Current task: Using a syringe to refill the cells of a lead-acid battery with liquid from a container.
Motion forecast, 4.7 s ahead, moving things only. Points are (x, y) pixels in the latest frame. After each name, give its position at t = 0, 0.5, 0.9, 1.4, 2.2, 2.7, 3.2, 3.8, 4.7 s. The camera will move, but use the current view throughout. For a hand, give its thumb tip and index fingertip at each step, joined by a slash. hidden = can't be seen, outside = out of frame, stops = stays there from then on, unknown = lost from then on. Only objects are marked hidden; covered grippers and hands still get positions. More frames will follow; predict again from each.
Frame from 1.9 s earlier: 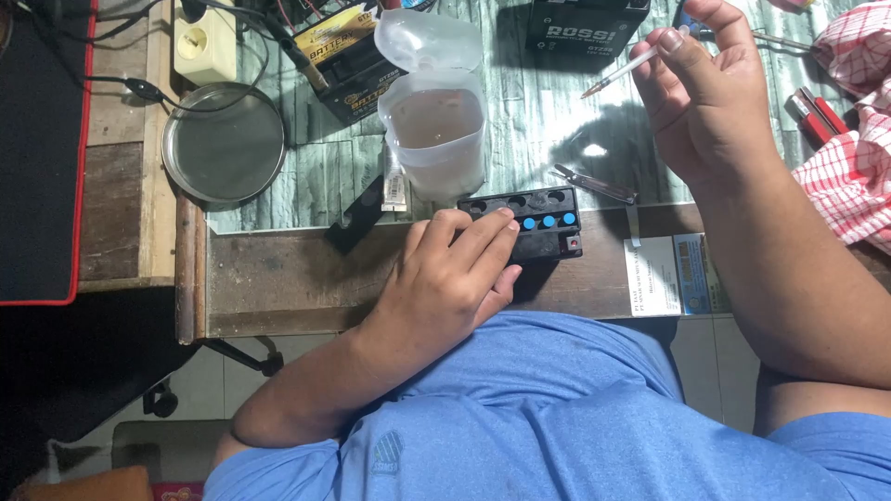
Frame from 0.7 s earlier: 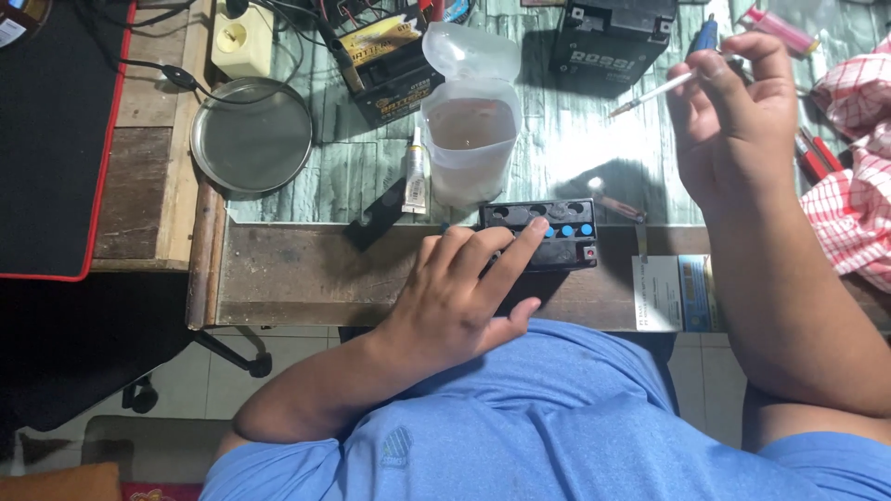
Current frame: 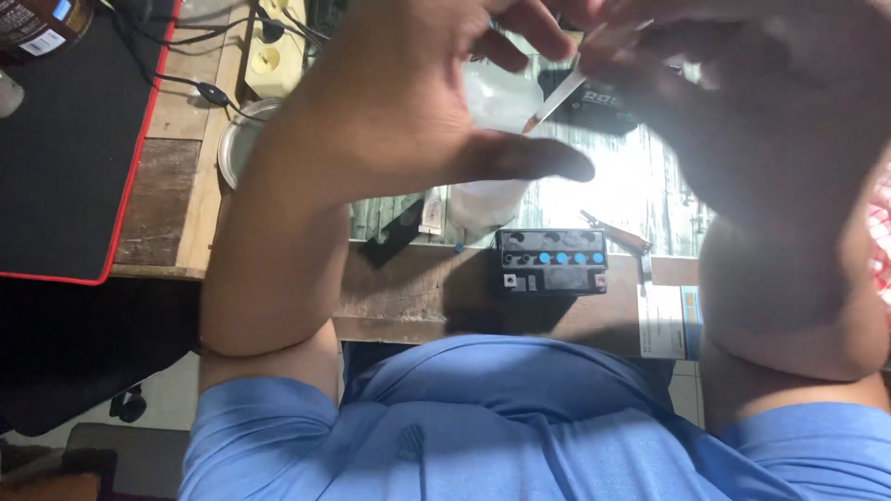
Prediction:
thin clear plastic syringe: (574, 79) (530, 84) (524, 85) (527, 84) (528, 87) (530, 91) (533, 88) (544, 85) (540, 114)
left hand: (581, 178)/(585, 17) (546, 115)/(552, 59) (517, 101)/(561, 28) (532, 120)/(557, 42) (539, 122)/(527, 64) (522, 110)/(539, 67) (540, 110)/(524, 82) (531, 111)/(527, 86) (531, 127)/outside
right hand: (582, 40)/(612, 37) (512, 59)/(543, 67) (515, 61)/(542, 55) (536, 37)/outside (551, 33)/outside (556, 34)/(618, 28) (575, 24)/outside outside/(594, 8) (611, 68)/(561, 55)

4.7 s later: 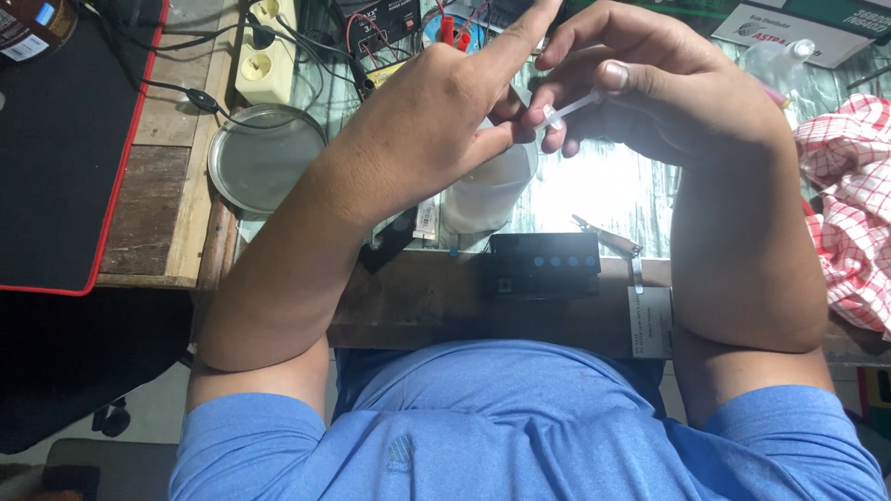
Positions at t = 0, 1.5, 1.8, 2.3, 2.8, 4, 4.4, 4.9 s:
thin clear plastic syringe: (537, 122) (612, 237) (591, 235) (583, 243) (581, 246) (632, 206) (580, 89) (531, 88)
left hand: (528, 135)/outside (491, 314)/(449, 294) (495, 318)/(462, 301) (496, 315)/(483, 302) (497, 316)/(464, 300) (435, 333)/(411, 313) (477, 172)/(455, 130) (540, 114)/(538, 70)
right hand: (607, 79)/(557, 65) (699, 220)/(655, 214) (661, 219)/(628, 214) (651, 232)/(619, 223) (643, 242)/(606, 203) (688, 193)/(683, 172) (633, 73)/(598, 58) (543, 69)/(546, 61)

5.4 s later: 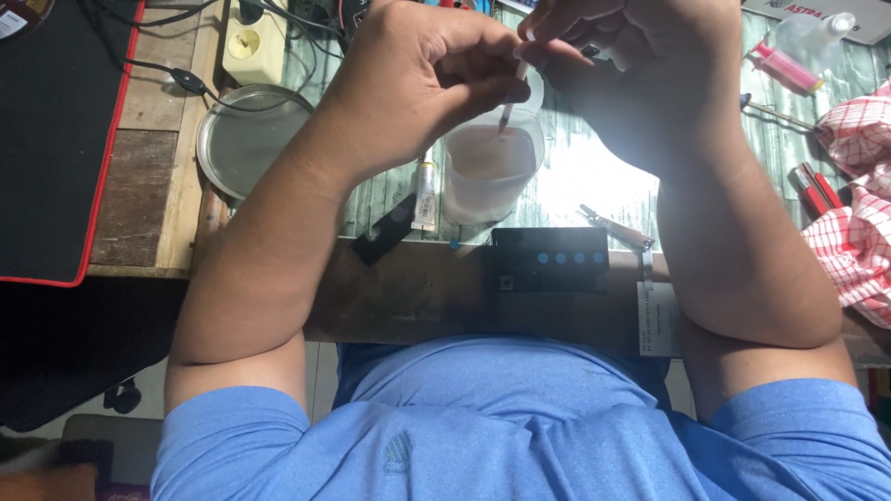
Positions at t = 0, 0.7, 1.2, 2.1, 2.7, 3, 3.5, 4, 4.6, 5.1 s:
thin clear plastic syringe: (521, 72) (528, 82) (533, 87) (530, 78) (534, 69) (537, 68) (559, 81) (557, 103) (632, 94) (725, 198)
left hand: (531, 95)/(532, 65) (530, 103)/(531, 80) (532, 107)/(535, 82) (481, 37)/(508, 69) (517, 104)/(526, 36) (519, 116)/(537, 40) (513, 126)/outside (501, 131)/(547, 14) (516, 160)/(514, 125) (513, 310)/(461, 273)
right hand: (524, 48)/(549, 39) (549, 9)/(564, 54) outside outside/(590, 9) outside (574, 10)/outside (641, 1)/(565, 18) (656, 63)/(572, 44) (797, 63)/(694, 18) (879, 221)/(761, 165)

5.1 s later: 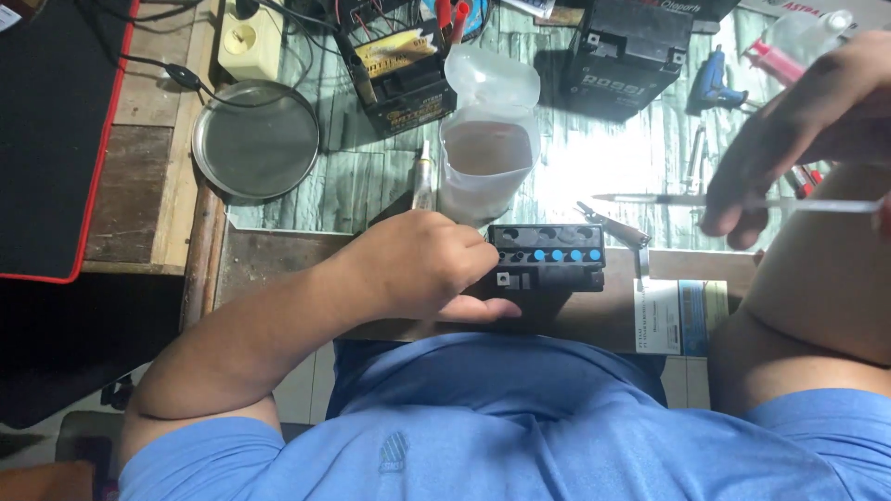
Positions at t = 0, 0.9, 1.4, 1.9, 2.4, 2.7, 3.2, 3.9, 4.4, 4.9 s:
thin clear plastic syringe: (724, 202) (593, 237) (583, 242) (585, 248) (581, 243) (581, 241) (589, 246) stops
left hand: (511, 312)/(459, 275) (495, 310)/(472, 281) (496, 310)/(461, 274) (497, 310)/(463, 274) (498, 309)/(458, 275) (496, 316)/(459, 276) (481, 307)/(442, 261) (351, 158)/(353, 157) (403, 179)/(390, 174) (414, 174)/(392, 172)
right hand: (877, 225)/(760, 168) (684, 234)/(609, 231) (658, 242)/(591, 234) (670, 260)/(590, 241) (646, 242)/(573, 221) (644, 232)/(569, 209) (679, 232)/(588, 198) (670, 229)/(566, 207) (670, 235)/(575, 209) (665, 244)/(572, 213)

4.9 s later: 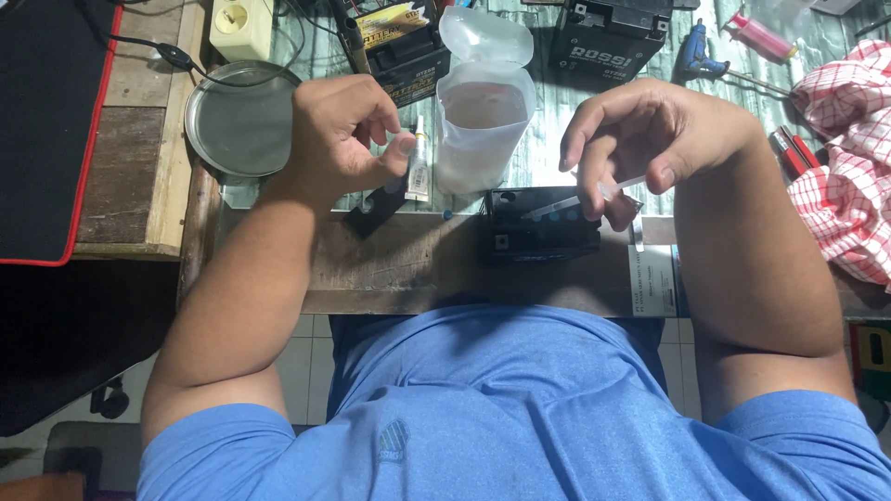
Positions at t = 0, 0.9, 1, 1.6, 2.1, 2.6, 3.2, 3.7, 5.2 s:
thin clear plastic syringe: (588, 196) (571, 203) (572, 201) (618, 104) (527, 19) (504, 19) (507, 24) stops
left hand: (414, 134)/(391, 139) (437, 155)/(410, 153) (436, 156)/(409, 152) (534, 110)/(524, 72) (541, 37)/(513, 54) (520, 39)/(528, 23) (502, 57)/(505, 49) (516, 60)/(494, 54) (517, 68)/(502, 55)
right hand: (662, 183)/(570, 167) (615, 201)/(566, 181) (611, 203)/(578, 188) (671, 114)/(681, 66) (528, 15)/outside outside outside outside outside

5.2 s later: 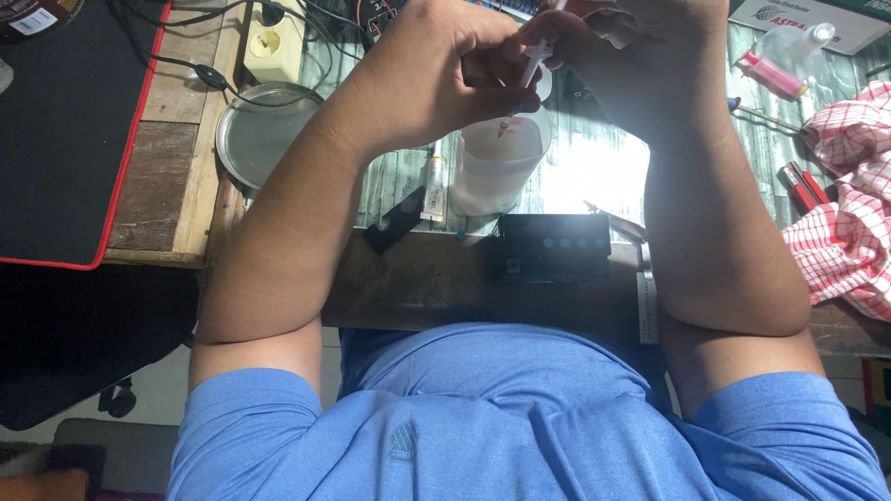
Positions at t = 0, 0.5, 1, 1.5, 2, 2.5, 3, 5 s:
thin clear plastic syringe: (532, 65) (540, 55) (590, 130) (643, 210) (626, 240) (609, 241) (609, 241) hidden
left hand: (535, 103)/(521, 91) (542, 92)/(524, 72) (569, 226)/(567, 130) (530, 277)/(515, 214) (523, 289)/(515, 213) (529, 286)/(514, 212) (531, 284)/(515, 212) (549, 103)/(535, 38)
right hand: (528, 22)/(541, 25) (544, 61)/(571, 25) unknown

